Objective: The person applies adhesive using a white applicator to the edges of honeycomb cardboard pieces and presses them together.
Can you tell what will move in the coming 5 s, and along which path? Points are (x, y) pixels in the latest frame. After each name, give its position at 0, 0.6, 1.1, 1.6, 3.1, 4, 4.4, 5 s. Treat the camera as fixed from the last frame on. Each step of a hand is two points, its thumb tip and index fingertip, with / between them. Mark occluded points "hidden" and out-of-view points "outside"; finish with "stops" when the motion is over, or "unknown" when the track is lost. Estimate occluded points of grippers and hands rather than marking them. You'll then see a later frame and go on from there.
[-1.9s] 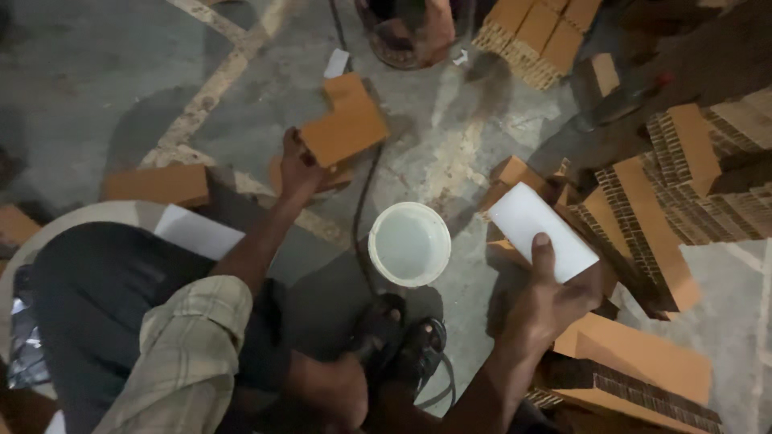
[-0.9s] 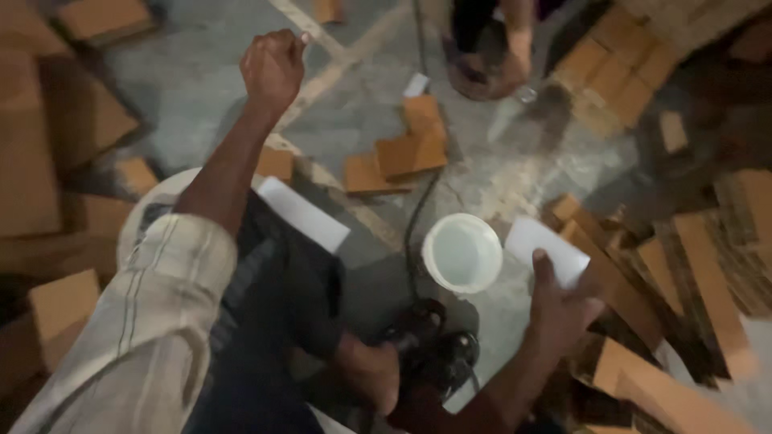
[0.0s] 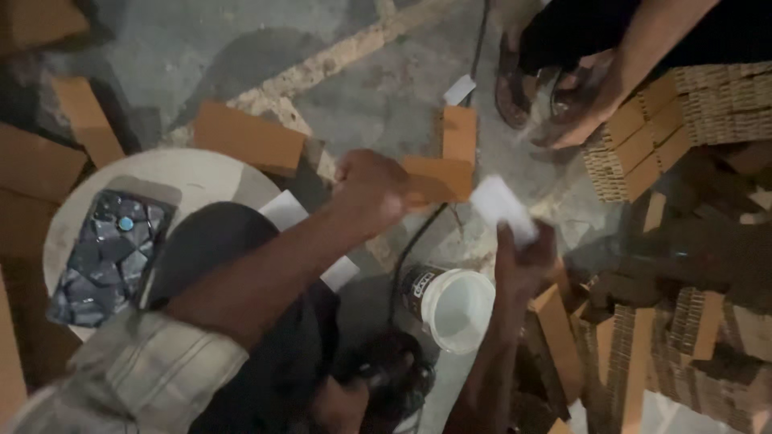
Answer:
white foam applicator block: (503, 209) (502, 184) (497, 168) (481, 179) (545, 352) (550, 358) (566, 347) (578, 330)
brown honeycomb cardboard block: (249, 137) (249, 137) (249, 137) (249, 137) (247, 195) (381, 169) (475, 255) (459, 141)
left hand: (391, 186)/(393, 176) (408, 214)/(394, 199) (396, 225)/(396, 190) (401, 225)/(395, 194) (352, 204)/(350, 156) (374, 150)/(376, 118) (409, 177)/(414, 94) (394, 103)/(375, 54)
right hand: (503, 223)/(527, 221) (503, 197)/(521, 188) (499, 178)/(517, 168) (498, 187)/(496, 172) (566, 362)/(576, 336) (560, 366)/(572, 344) (580, 358)/(593, 339) (580, 339)/(595, 318)

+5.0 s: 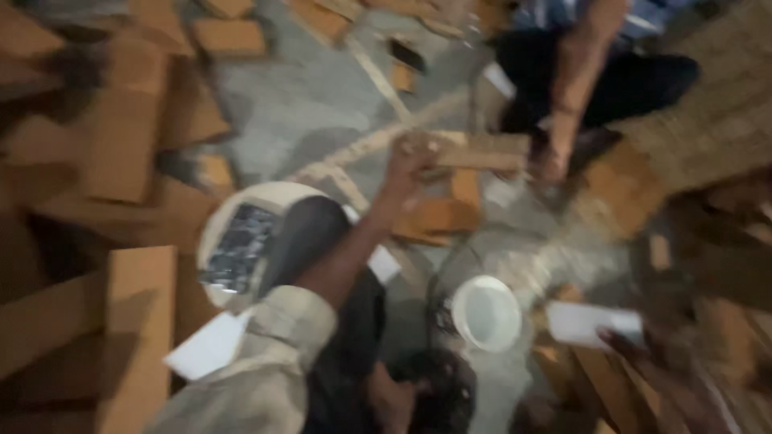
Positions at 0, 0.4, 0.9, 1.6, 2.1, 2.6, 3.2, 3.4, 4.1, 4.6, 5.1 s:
white foam applicator block: (594, 324) (572, 365) (553, 328) (494, 345) (514, 322) (506, 325) (493, 337) (507, 331) (537, 344) (518, 314) (518, 295)
brown honeycomb cardboard block: (468, 151) (442, 122) (482, 195) (442, 156) (400, 106) (439, 121) (467, 234) (438, 233) (445, 284) (442, 282) (444, 293)
left hand: (430, 151)/(416, 130) (419, 145)/(396, 135) (484, 212)/(473, 173) (467, 188)/(447, 111) (439, 143)/(426, 102) (465, 147)/(452, 87) (473, 249)/(503, 211) (454, 258)/(481, 200) (454, 290)/(491, 242) (452, 289)/(493, 240) (457, 296)/(494, 243)
right hand: (595, 328)/(607, 314) (573, 299)/(582, 285) (554, 337)/(557, 320) (506, 361)/(504, 340) (531, 358)/(527, 337) (524, 348)/(521, 338) (499, 346)/(507, 329) (517, 341)/(521, 334) (552, 354)/(548, 343) (527, 330)/(532, 313) (517, 307)/(521, 293)

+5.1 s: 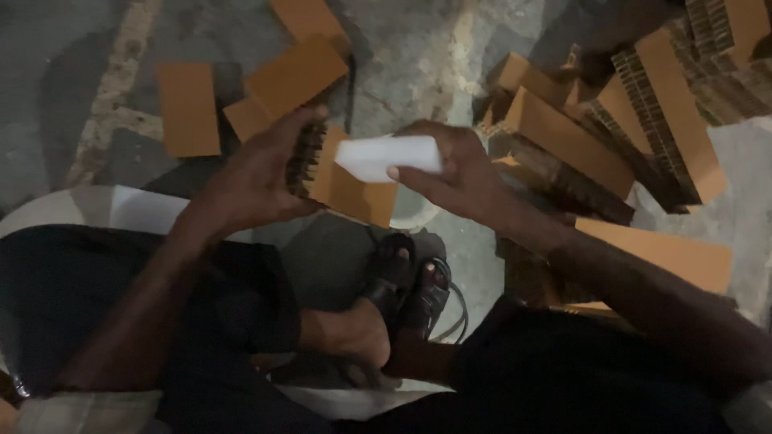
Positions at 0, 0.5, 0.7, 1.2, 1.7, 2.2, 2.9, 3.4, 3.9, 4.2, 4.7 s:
white foam applicator block: (387, 158) (395, 153) (424, 172) (405, 163) (358, 201) (375, 154) (361, 206) (425, 163) (403, 182) (419, 188) (442, 168)
brown honeycomb cardboard block: (347, 184) (346, 183) (344, 179) (345, 182) (336, 170) (342, 185) (336, 162) (327, 166) (315, 158) (317, 163) (324, 158)
left hand: (329, 212)/(320, 113) (326, 212)/(319, 113) (328, 207)/(323, 117) (328, 208)/(315, 117) (324, 211)/(310, 113) (329, 206)/(317, 122) (330, 211)/(312, 118) (314, 191)/(294, 115) (306, 189)/(282, 105) (314, 189)/(288, 116) (317, 197)/(288, 109)
right hand: (393, 176)/(391, 151) (404, 168)/(403, 143) (433, 186)/(428, 164) (414, 181)/(415, 149) (373, 218)/(361, 183) (382, 172)/(379, 141) (373, 228)/(363, 190) (437, 176)/(434, 148) (418, 193)/(400, 176) (434, 200)/(427, 177) (452, 183)/(456, 157)

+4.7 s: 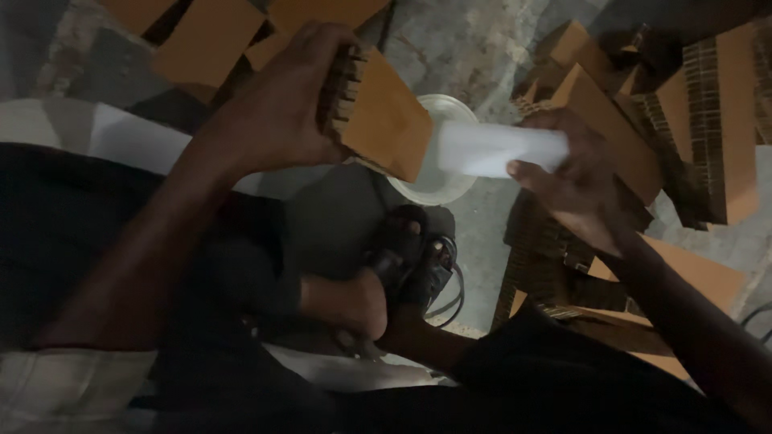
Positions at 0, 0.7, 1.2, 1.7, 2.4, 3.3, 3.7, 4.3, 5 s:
white foam applicator block: (501, 149) (447, 103) (459, 151) (462, 107) (414, 187) (434, 129) (503, 75) (452, 142) (485, 153)
brown honeycomb cardboard block: (381, 113) (383, 135) (383, 121) (388, 138) (399, 118) (387, 133) (384, 120) stops
left hand: (362, 156)/(353, 45) (371, 161)/(369, 49) (370, 163)/(367, 48) (376, 165)/(377, 48) (375, 169)/(382, 47) (378, 163)/(381, 51) (367, 145)/(370, 58) (349, 154)/(338, 57) (351, 162)/(337, 68)
right hand: (509, 169)/(519, 141) (451, 119)/(480, 81) (457, 157)/(478, 143) (460, 114)/(492, 88) (436, 227)/(440, 176) (436, 161)/(467, 124) (494, 107)/(530, 72) (468, 164)/(455, 135) (497, 165)/(504, 137)

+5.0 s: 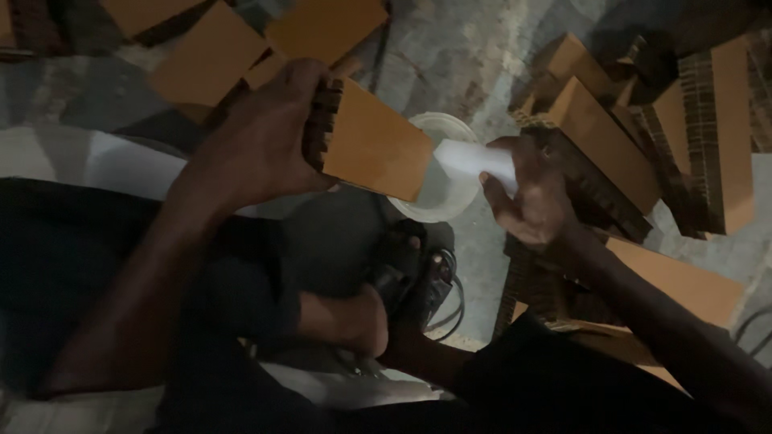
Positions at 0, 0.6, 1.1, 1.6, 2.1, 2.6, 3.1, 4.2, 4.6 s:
white foam applicator block: (475, 164) (489, 166) (493, 166) (418, 151) (451, 181) (461, 164) (435, 166) (478, 176) (445, 189)
brown honeycomb cardboard block: (372, 140) (374, 136) (374, 139) (366, 111) (373, 135) (378, 134) (376, 133) (381, 129) (382, 130)
left hand: (341, 180)/(323, 88) (346, 180)/(328, 73) (346, 180)/(332, 77) (354, 173)/(335, 77) (351, 176)/(332, 82) (351, 169)/(334, 78) (358, 171)/(340, 78) (347, 163)/(340, 71) (347, 166)/(342, 76)
right hand: (487, 175)/(493, 148) (504, 173)/(515, 150) (506, 173)/(515, 149) (430, 169)/(446, 127) (456, 199)/(465, 171) (468, 178)/(484, 153) (443, 183)/(456, 153) (517, 215)/(486, 176) (469, 219)/(458, 188)

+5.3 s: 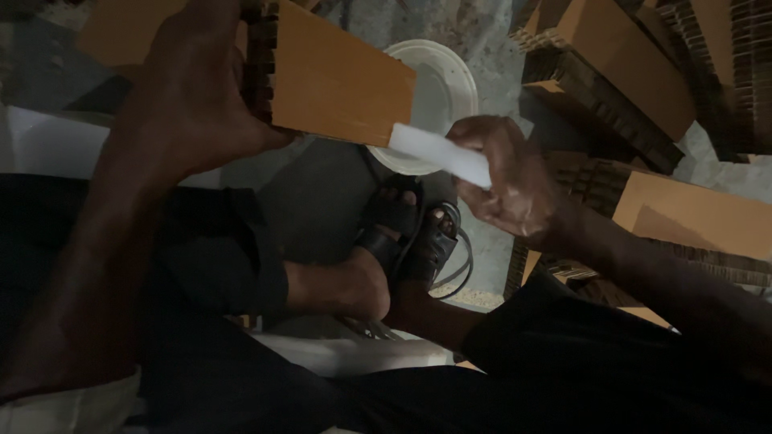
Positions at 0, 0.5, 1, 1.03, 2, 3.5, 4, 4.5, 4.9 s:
white foam applicator block: (440, 154) (446, 90) (453, 101) (450, 103) (393, 111) (405, 56) (377, 43) (396, 127) (405, 147)
brown honeycomb cardboard block: (334, 76) (328, 77) (309, 81) (309, 80) (302, 71) (309, 96) (314, 107) (314, 87) (313, 85)
left hand: (313, 121)/(282, 5) (311, 114)/(271, 5) (321, 119)/outside (321, 118)/outside (318, 131)/(265, 29) (320, 133)/(267, 30) (320, 138)/(271, 36) (314, 136)/(273, 34) (323, 138)/(272, 27)
right hand: (460, 167)/(445, 148) (460, 103)/(476, 71) (456, 109)/(483, 79) (452, 110)/(479, 80) (401, 125)/(436, 90) (403, 57)/(451, 11) (371, 46)/outside (403, 147)/(418, 102) (426, 150)/(431, 131)

